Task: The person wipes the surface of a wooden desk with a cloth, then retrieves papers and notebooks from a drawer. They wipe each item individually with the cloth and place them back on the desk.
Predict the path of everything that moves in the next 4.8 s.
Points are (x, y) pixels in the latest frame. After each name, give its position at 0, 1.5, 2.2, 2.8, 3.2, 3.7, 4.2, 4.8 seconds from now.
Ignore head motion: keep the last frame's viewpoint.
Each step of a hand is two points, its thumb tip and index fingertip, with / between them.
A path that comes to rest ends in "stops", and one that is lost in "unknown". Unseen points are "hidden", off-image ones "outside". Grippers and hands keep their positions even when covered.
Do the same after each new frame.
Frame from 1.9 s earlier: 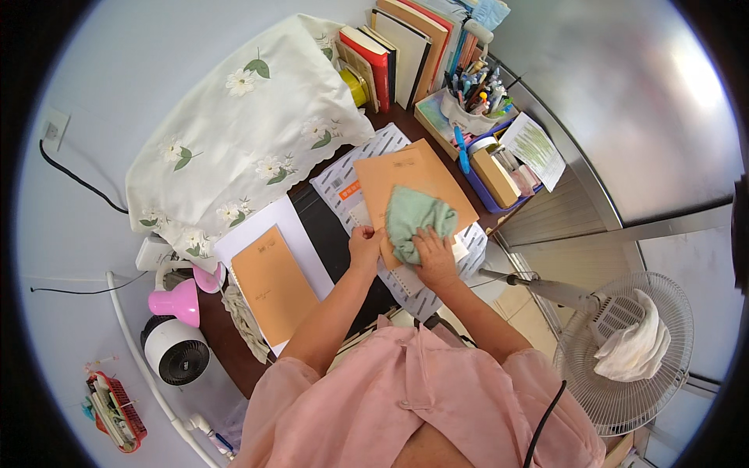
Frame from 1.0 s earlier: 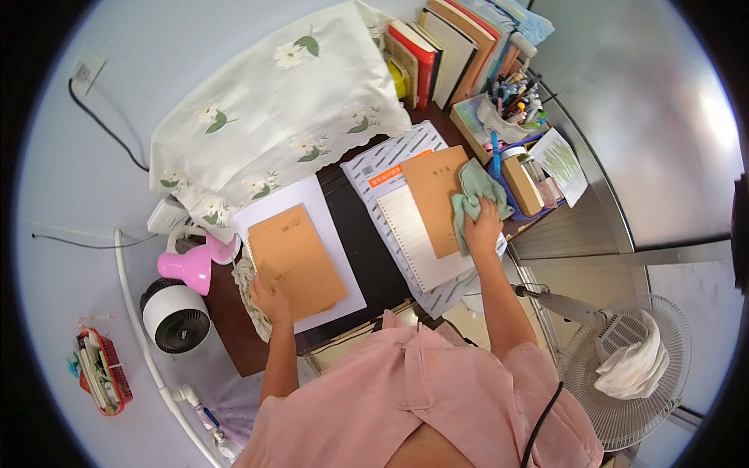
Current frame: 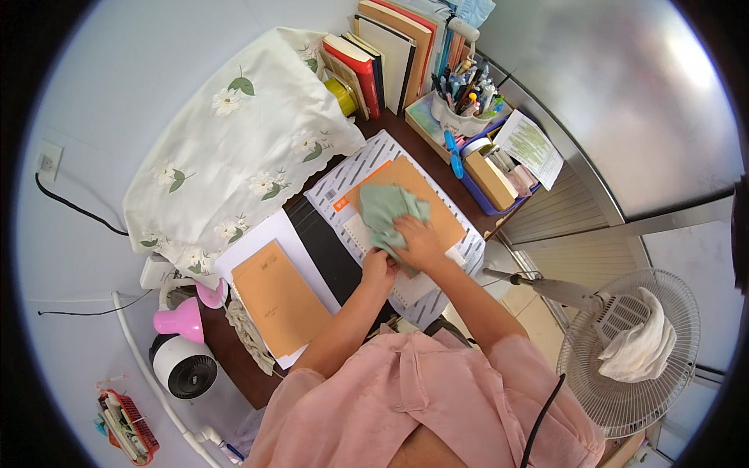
green cloth: (392, 216) (343, 245) (441, 235) (410, 198) (443, 241) (434, 238) (475, 234) (374, 210)
brown kraft notebook: (412, 208) (382, 221) (325, 259) (274, 305) stops
white spiral notebook: (404, 267) (404, 267) (404, 267) (404, 267) (404, 267) (384, 235) (385, 252) (372, 229)
left hand: (389, 246)/(390, 238) (364, 271)/(362, 263) (305, 309)/(305, 301) (319, 309)/(320, 301) (384, 270)/(382, 266) (378, 244)/(369, 245) (367, 279)/(375, 271) (353, 267)/(354, 264)
right hand: (398, 249)/(397, 226) (360, 274)/(350, 255) (443, 248)/(454, 237) (398, 237)/(401, 213) (434, 274)/(439, 253) (431, 263)/(443, 246) (480, 236)/(483, 233) (374, 251)/(372, 227)

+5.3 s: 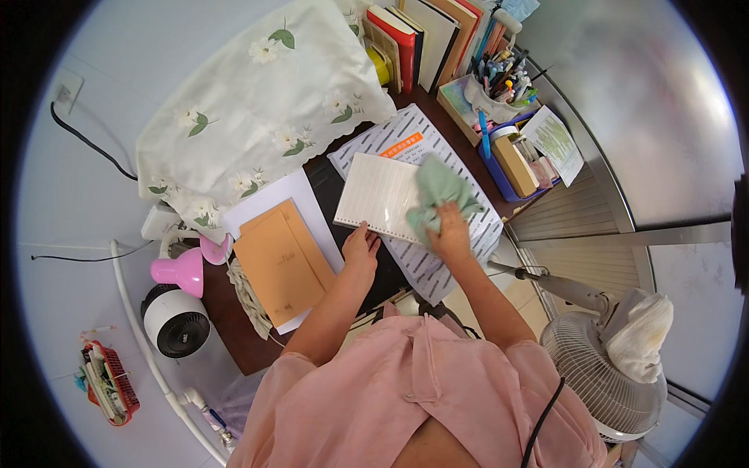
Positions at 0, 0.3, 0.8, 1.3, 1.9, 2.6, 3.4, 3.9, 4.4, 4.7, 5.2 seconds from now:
green cloth: (441, 197) (417, 239) (446, 227) (470, 214) (489, 215) (371, 222) (461, 216) (438, 246) (495, 225) (413, 228) (336, 203)
white spiral notebook: (386, 198) (394, 194) (285, 261) stops
large pack of sketch paper: (419, 201) (419, 201) (419, 201) (419, 201) (424, 194) (410, 211) (409, 214) (390, 233) (398, 220) (403, 217) (416, 211)
left hand: (364, 221)/(364, 223) (370, 208)/(368, 205) (254, 266)/(253, 258) (392, 249)/(385, 243) (400, 236)/(400, 232) (396, 273)/(398, 267) (398, 260)/(398, 255) (427, 233)/(423, 231) (362, 247)/(349, 245) (362, 249)/(359, 247) (360, 254)/(360, 248)
right hand: (430, 235)/(435, 211) (427, 267)/(430, 247) (439, 253)/(447, 236) (465, 230)/(476, 220) (463, 247)/(476, 227) (394, 244)/(391, 223) (446, 252)/(454, 232) (429, 248)/(419, 242) (472, 249)/(481, 231) (427, 262)/(426, 240) (358, 231)/(350, 212)

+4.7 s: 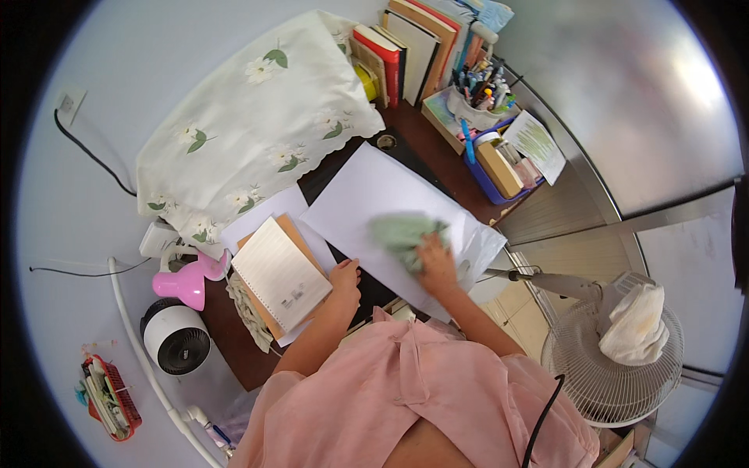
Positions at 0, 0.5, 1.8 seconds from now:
green cloth: (406, 236) (331, 216) (354, 250)
large pack of sketch paper: (396, 225) (409, 219) (312, 268)
left hand: (358, 260)/(354, 258) (355, 264)/(355, 259) (287, 290)/(285, 274)
right hand: (421, 269)/(419, 247) (352, 242)/(344, 224) (363, 271)/(360, 248)

